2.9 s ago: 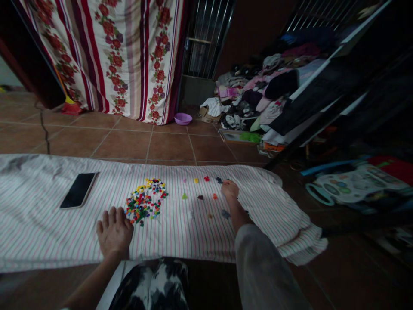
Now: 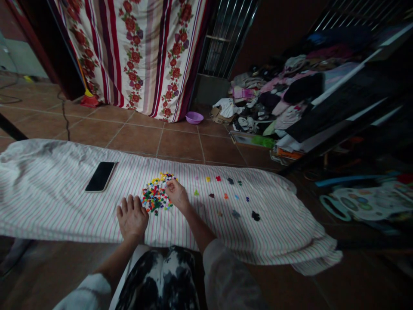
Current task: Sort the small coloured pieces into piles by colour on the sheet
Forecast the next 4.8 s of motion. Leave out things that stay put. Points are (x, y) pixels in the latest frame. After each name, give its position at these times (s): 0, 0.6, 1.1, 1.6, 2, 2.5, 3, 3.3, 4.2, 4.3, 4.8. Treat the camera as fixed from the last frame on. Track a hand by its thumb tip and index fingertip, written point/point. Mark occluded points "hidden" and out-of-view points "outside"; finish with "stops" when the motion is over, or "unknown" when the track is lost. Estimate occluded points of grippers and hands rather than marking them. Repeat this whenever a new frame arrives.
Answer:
small grey piece: (167, 185) (173, 191) (180, 198) (223, 216) (241, 221) (238, 217) (236, 216) hidden hidden hidden hidden
right hand: (167, 189)/(167, 187) (173, 194)/(172, 191) (185, 199)/(184, 198) (228, 216)/(224, 213) (244, 222)/(241, 220) (241, 223)/(239, 218) (241, 222)/(239, 217) (242, 222)/(241, 217) (178, 189)/(173, 186) (176, 186)/(173, 183) (174, 183)/(172, 183)

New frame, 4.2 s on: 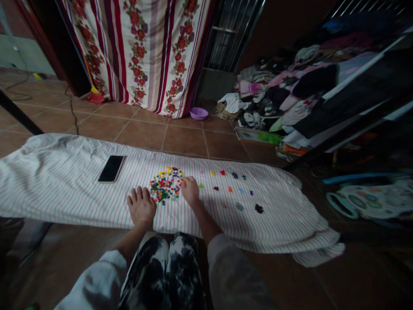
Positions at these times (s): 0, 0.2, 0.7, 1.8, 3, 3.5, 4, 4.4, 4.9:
small dark green piece: hidden hidden (177, 175) (187, 176) (208, 177) (226, 178) (241, 179) stops
right hand: (184, 182)/(179, 179) (182, 179)/(179, 177) (180, 176)/(178, 177) (187, 178)/(187, 177) (207, 179)/(205, 176) unknown

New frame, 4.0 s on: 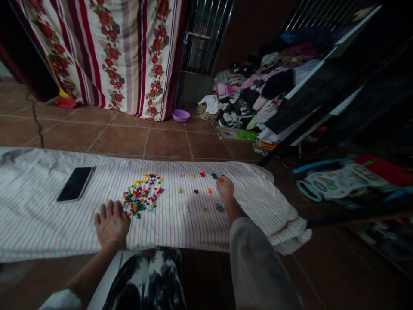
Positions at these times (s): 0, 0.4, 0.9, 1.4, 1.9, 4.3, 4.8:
right hand: (220, 181)/(218, 178) (220, 181)/(218, 178) (221, 181)/(218, 178) (183, 177)/(178, 175) (160, 179)/(154, 174) unknown

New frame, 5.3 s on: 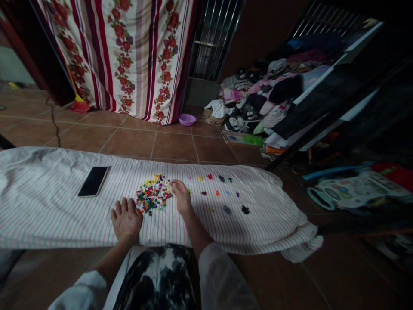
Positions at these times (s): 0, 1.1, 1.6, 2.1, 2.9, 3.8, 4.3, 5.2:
small dark grey-green piece: (170, 183) hidden (187, 186) (210, 184) (223, 178) hidden hidden hidden

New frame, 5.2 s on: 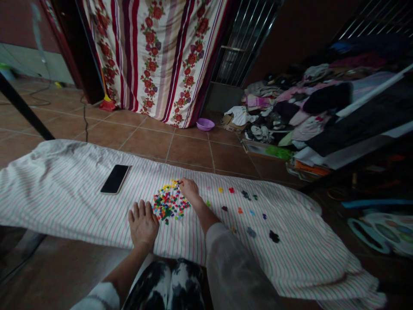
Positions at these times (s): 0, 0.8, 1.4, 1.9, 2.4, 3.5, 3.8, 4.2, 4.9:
small black piece: (179, 183) (179, 182) (184, 186) (188, 188) (201, 194) (279, 238) (276, 236) (276, 235) hidden
left hand: (152, 214)/(148, 203) (152, 215)/(148, 203) (152, 215)/(148, 203) (152, 215)/(148, 204) (153, 215)/(150, 206) (155, 215)/(152, 211) (155, 215)/(152, 211) (154, 215)/(152, 210) (152, 215)/(149, 204)
right hand: (182, 185)/(179, 183) (181, 185)/(179, 184) (185, 189)/(184, 186) (189, 192)/(187, 188) (202, 197)/(200, 193) (284, 241)/(278, 236) (281, 239)/(275, 233) (278, 238)/(273, 231) (264, 224)/(260, 218)

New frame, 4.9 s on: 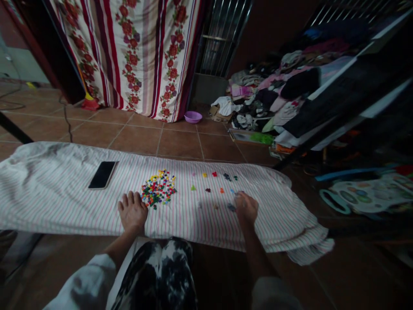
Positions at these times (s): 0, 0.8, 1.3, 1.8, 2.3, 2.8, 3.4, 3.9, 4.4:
small black piece: hidden hidden (165, 173) (164, 171) (175, 178) (236, 197) (252, 207) stops
right hand: (240, 198)/(237, 194) (169, 175)/(166, 175) (167, 174)/(165, 175) (167, 173)/(166, 173) (177, 181)/(176, 178) (237, 199)/(236, 197) (257, 210)/(251, 206) (257, 212)/(253, 205) (248, 212)/(249, 204)

